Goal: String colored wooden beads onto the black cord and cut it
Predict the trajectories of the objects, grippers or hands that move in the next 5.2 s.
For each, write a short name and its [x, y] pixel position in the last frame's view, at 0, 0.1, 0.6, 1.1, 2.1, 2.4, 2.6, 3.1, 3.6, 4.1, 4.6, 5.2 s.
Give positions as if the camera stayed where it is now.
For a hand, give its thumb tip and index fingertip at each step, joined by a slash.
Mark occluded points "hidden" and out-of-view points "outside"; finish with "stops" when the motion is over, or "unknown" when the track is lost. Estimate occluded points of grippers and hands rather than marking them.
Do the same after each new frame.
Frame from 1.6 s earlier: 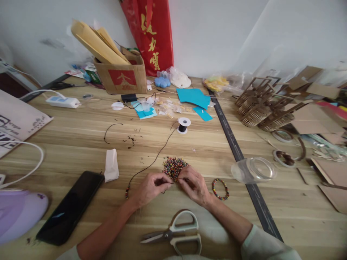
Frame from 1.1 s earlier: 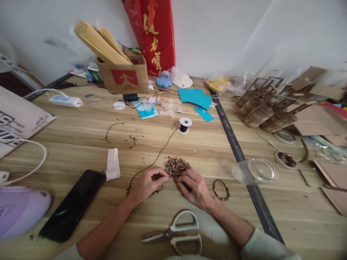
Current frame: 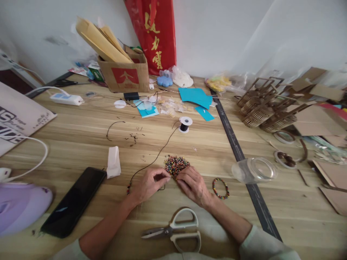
left hand: [169, 179]/[169, 182] [170, 181]/[171, 183] [171, 184]/[172, 186] stops
right hand: [179, 181]/[175, 181] [179, 182]/[175, 181] [178, 184]/[175, 184] [176, 186]/[175, 186] [176, 187]/[174, 187] stops

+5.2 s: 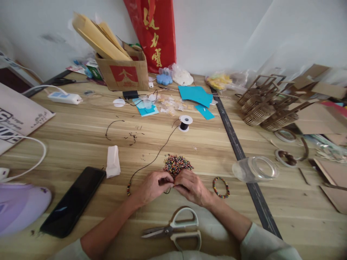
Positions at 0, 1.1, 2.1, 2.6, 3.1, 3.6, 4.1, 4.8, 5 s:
black cord strung with colored beads: [131, 181] [131, 181] [130, 192] [130, 191] [133, 192] [148, 172] [143, 174] [144, 170] [143, 169]
left hand: [171, 185]/[172, 186] [167, 183]/[171, 186] [134, 173]/[133, 177] [137, 174]/[135, 176] [135, 174]/[136, 178] [151, 161]/[148, 164] [149, 158]/[147, 159] [143, 155]/[143, 151] [141, 153]/[142, 149]
right hand: [174, 188]/[174, 188] [178, 185]/[175, 184] [176, 185]/[173, 185] [177, 189]/[173, 189] [176, 189]/[172, 189] [177, 196]/[171, 196] [178, 198]/[174, 198] [177, 190]/[171, 190] [176, 190]/[171, 189]

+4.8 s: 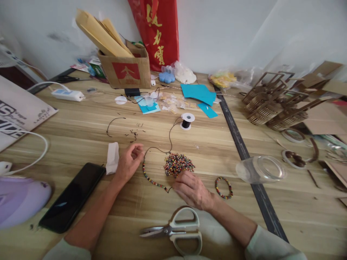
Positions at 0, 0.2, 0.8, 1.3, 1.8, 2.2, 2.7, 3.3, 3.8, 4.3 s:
black cord strung with colored beads: [144, 168] [143, 166] [144, 166] [143, 166] [143, 160] stops
left hand: [144, 152]/[143, 148] [141, 150]/[143, 146] [176, 179]/[181, 178] [176, 179]/[175, 182] [168, 164]/[168, 168] [166, 159]/[166, 164] [168, 163]/[172, 152] [170, 166]/[175, 159] [166, 165]/[168, 168] [168, 166]/[170, 168]
right hand: [177, 189]/[171, 189] [177, 188]/[171, 188] [178, 182]/[174, 181] [180, 179]/[176, 178] [185, 172]/[181, 172] stops

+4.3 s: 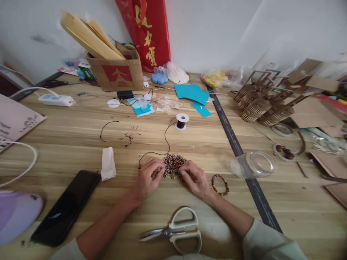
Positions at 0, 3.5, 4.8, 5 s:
black cord strung with colored beads: [139, 165] [138, 172] [140, 169] [140, 167]
right hand: [182, 172]/[179, 174] [177, 191]/[172, 190] [176, 186]/[172, 187] [176, 186]/[172, 186]

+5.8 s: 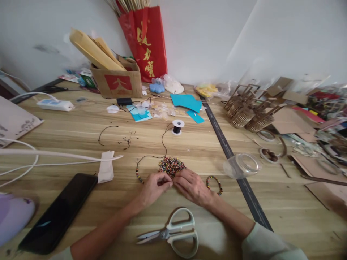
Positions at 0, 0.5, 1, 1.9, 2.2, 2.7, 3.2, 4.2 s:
left hand: [172, 184]/[171, 187] [171, 185]/[171, 190] [170, 185]/[170, 189] [166, 179]/[167, 182] [166, 180]/[168, 183] [166, 181]/[168, 184] [166, 181]/[169, 184] [168, 184]/[171, 186]
right hand: [175, 184]/[172, 184] [178, 188]/[174, 185] [176, 185]/[172, 188] [182, 182]/[180, 181] [179, 186]/[177, 186] [177, 183]/[176, 184] [177, 183]/[175, 183] [175, 184]/[171, 183]

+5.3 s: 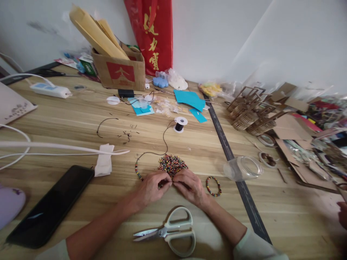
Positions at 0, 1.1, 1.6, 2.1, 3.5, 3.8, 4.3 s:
right hand: [175, 184]/[172, 183] [176, 184]/[173, 183] [175, 185]/[173, 184] [175, 186]/[173, 185] [180, 185]/[177, 186] [178, 188]/[175, 188] [181, 184]/[178, 186]

